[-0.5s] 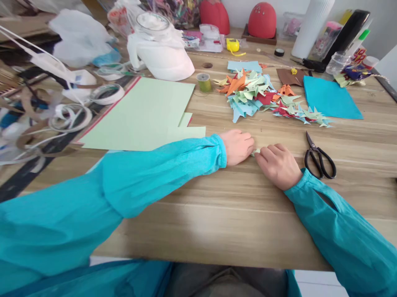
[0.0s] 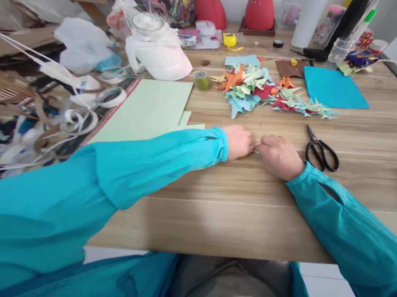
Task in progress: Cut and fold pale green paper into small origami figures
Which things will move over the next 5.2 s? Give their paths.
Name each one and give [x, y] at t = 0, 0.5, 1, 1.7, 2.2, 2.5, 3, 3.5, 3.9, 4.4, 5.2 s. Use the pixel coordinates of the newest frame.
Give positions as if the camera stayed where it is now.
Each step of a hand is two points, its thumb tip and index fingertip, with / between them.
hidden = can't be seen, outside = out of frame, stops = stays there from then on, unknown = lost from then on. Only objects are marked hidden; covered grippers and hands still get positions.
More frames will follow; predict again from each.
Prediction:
left hand: [248, 149]/[245, 150] [247, 149]/[242, 151] [249, 149]/[243, 149] [248, 149]/[242, 149] [249, 149]/[243, 149] [231, 146]/[231, 145] [243, 157]/[244, 152] [247, 167]/[246, 151] [246, 166]/[245, 150] [249, 171]/[249, 153] [250, 170]/[253, 154]

